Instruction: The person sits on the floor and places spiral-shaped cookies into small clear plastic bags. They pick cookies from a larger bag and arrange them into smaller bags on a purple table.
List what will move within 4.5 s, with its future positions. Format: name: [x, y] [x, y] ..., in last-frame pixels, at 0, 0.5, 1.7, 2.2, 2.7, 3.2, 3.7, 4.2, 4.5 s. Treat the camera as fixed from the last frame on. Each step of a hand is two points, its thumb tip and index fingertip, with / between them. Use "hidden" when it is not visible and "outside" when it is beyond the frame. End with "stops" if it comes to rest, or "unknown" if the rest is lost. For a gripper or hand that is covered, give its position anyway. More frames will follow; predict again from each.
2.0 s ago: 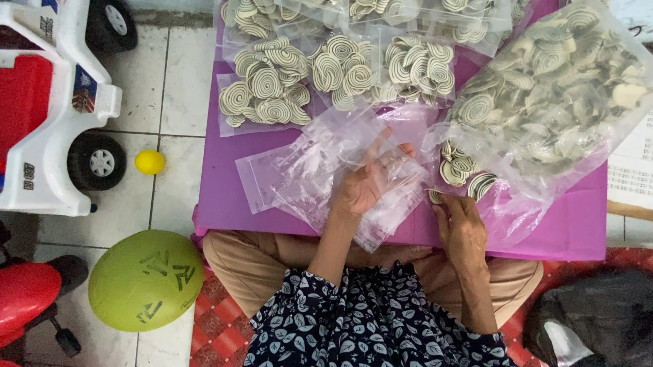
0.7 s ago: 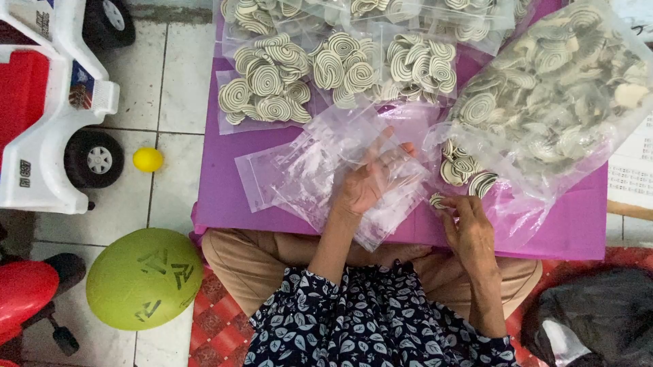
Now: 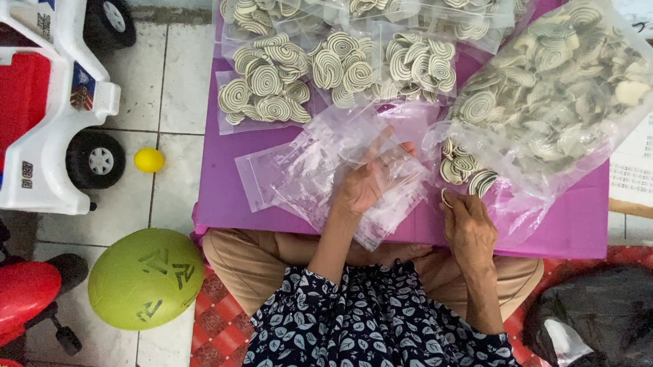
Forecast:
spiral cookie: [447, 198] [438, 195] [385, 176] [385, 176] [385, 175] hidden hidden hidden hidden
spiral cookie: hidden hidden hidden [466, 165] [465, 186] [382, 177] hidden hidden hidden
left hand: [369, 163]/[389, 127] [368, 163]/[390, 128] [366, 162]/[391, 128] [366, 162]/[391, 128] [367, 160]/[392, 128] [367, 161]/[391, 130] [350, 149]/[390, 124] [337, 152]/[385, 123] [345, 154]/[394, 125]
right hand: [443, 204]/[445, 199] [433, 197]/[433, 199] [454, 192]/[462, 171] [472, 174]/[471, 164] [463, 193]/[469, 190] [411, 195]/[412, 178] [436, 202]/[436, 188] [378, 221]/[379, 202] [383, 211]/[385, 202]

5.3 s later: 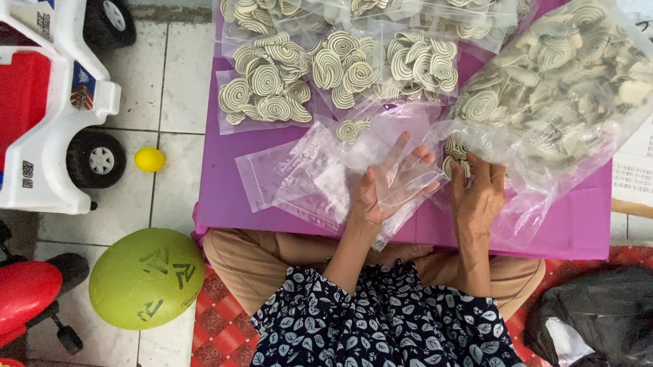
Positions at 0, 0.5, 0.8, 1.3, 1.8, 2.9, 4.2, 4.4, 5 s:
spiral cookie: hidden [460, 164] [455, 203] [357, 144] stops
right hand: [456, 163]/[470, 155] [460, 168]/[463, 166] [455, 208]/[460, 201] [417, 204]/[411, 195] [463, 170]/[477, 150] [453, 166]/[459, 148] [462, 173]/[472, 175] [461, 176]/[462, 170] [444, 180]/[459, 165]

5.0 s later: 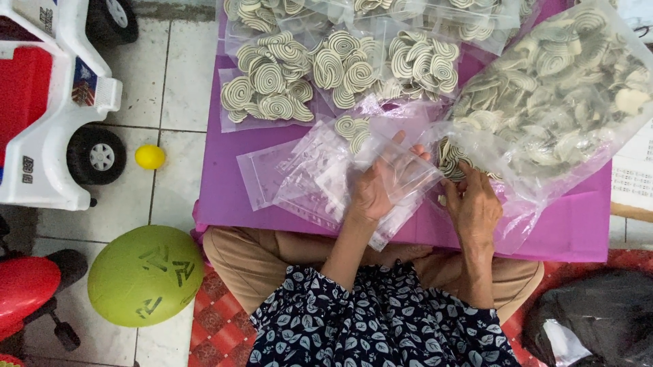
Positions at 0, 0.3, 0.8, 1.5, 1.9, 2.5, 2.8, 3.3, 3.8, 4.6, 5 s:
spiral cookie: hidden hidden [449, 180] [457, 193] [411, 182] [381, 150] stops
spiral cookie: hidden hidden hidden hidden hidden hidden hidden hidden hidden [463, 187] [399, 167]
right hand: [446, 180]/[460, 165] [453, 188]/[451, 175] [440, 185]/[450, 172] [471, 208]/[469, 196] [425, 205]/[427, 184] [468, 194]/[466, 175] [460, 183]/[463, 162] [448, 184]/[445, 158] [461, 173]/[461, 154] [464, 192]/[473, 182] [413, 209]/[417, 185]

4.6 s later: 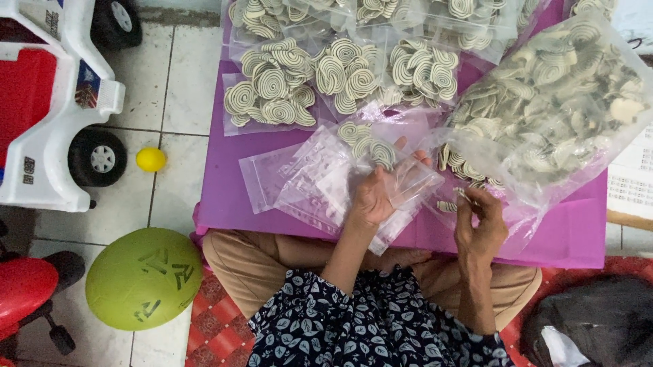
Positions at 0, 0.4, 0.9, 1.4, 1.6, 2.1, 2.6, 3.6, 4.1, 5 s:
small clear zip bag: [389, 159] [390, 164] [402, 163] [439, 170] [418, 175] [399, 192] [428, 189] [423, 205] [425, 201] [429, 189]
spiral cookie: [462, 194] [400, 173] [409, 163] hidden hidden hidden hidden hidden hidden hidden
left hand: [378, 166]/[404, 140] [381, 170]/[403, 141] [399, 167]/[430, 157] [348, 154]/[365, 175] [336, 170]/[354, 193] [327, 146]/[358, 120] [369, 171]/[361, 147] [363, 172]/[380, 165] [371, 180]/[385, 166] [386, 210]/[382, 165]
right hand: [463, 198]/[472, 189] [414, 215]/[417, 191] [400, 205]/[401, 190] [438, 209]/[436, 195] [411, 222]/[406, 203] [386, 220]/[383, 203] [437, 221]/[443, 221] [444, 235]/[427, 230] [458, 226]/[449, 218] [495, 223]/[466, 199]

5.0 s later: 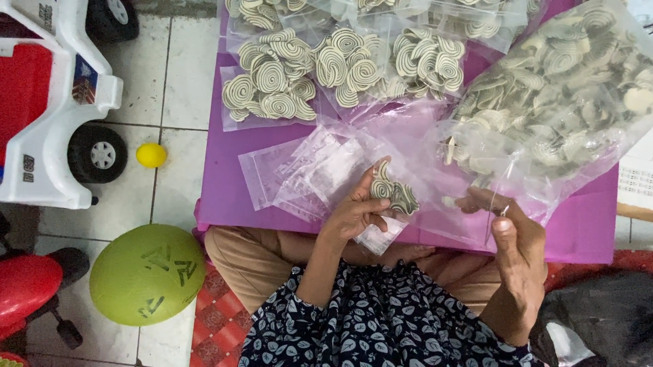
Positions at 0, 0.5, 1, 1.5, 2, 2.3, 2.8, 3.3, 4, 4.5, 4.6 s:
small clear zip bag: [434, 183] [417, 168] [411, 160] [417, 160] [415, 160] [415, 158] [415, 157] [414, 161] [420, 166] stops
spiral cookie: hidden hidden hidden hidden hidden hidden [471, 166] [501, 182] [483, 179] [374, 145] [374, 145]
left hand: [390, 205]/[386, 159] [374, 193]/[362, 150] [367, 191]/[361, 155] [370, 192]/[363, 155] [370, 191]/[364, 153] [369, 189]/[362, 150] [369, 190]/[361, 151] [371, 190]/[361, 149] [375, 193]/[365, 152] [376, 192]/[374, 164] [375, 192]/[371, 161]
right hand: [504, 220]/[473, 194] [496, 199]/[487, 191] [453, 165]/[462, 170] [466, 182]/[470, 174] [454, 163]/[460, 160] [458, 170]/[466, 162] [465, 177]/[473, 167] [516, 200]/[528, 193] [501, 185]/[503, 179] [496, 187]/[493, 176] [503, 189]/[499, 175]

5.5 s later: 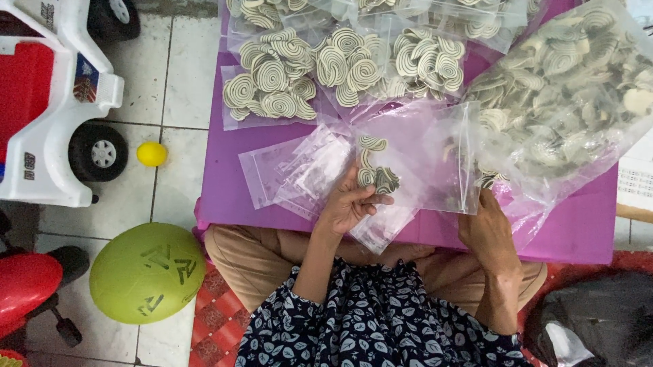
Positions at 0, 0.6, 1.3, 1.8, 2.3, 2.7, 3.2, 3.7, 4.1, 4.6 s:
spiral cookie: hidden hidden hidden hidden hidden hidden hidden [481, 179] [517, 186] [479, 182]
right hand: [467, 212]/[462, 195] [468, 184]/[474, 172] [454, 175]/[457, 162] [472, 194]/[473, 171] [459, 188]/[473, 168] [466, 184]/[476, 174] [468, 180]/[476, 171] [491, 192]/[491, 182] [543, 194]/[555, 179] [504, 176]/[507, 164]

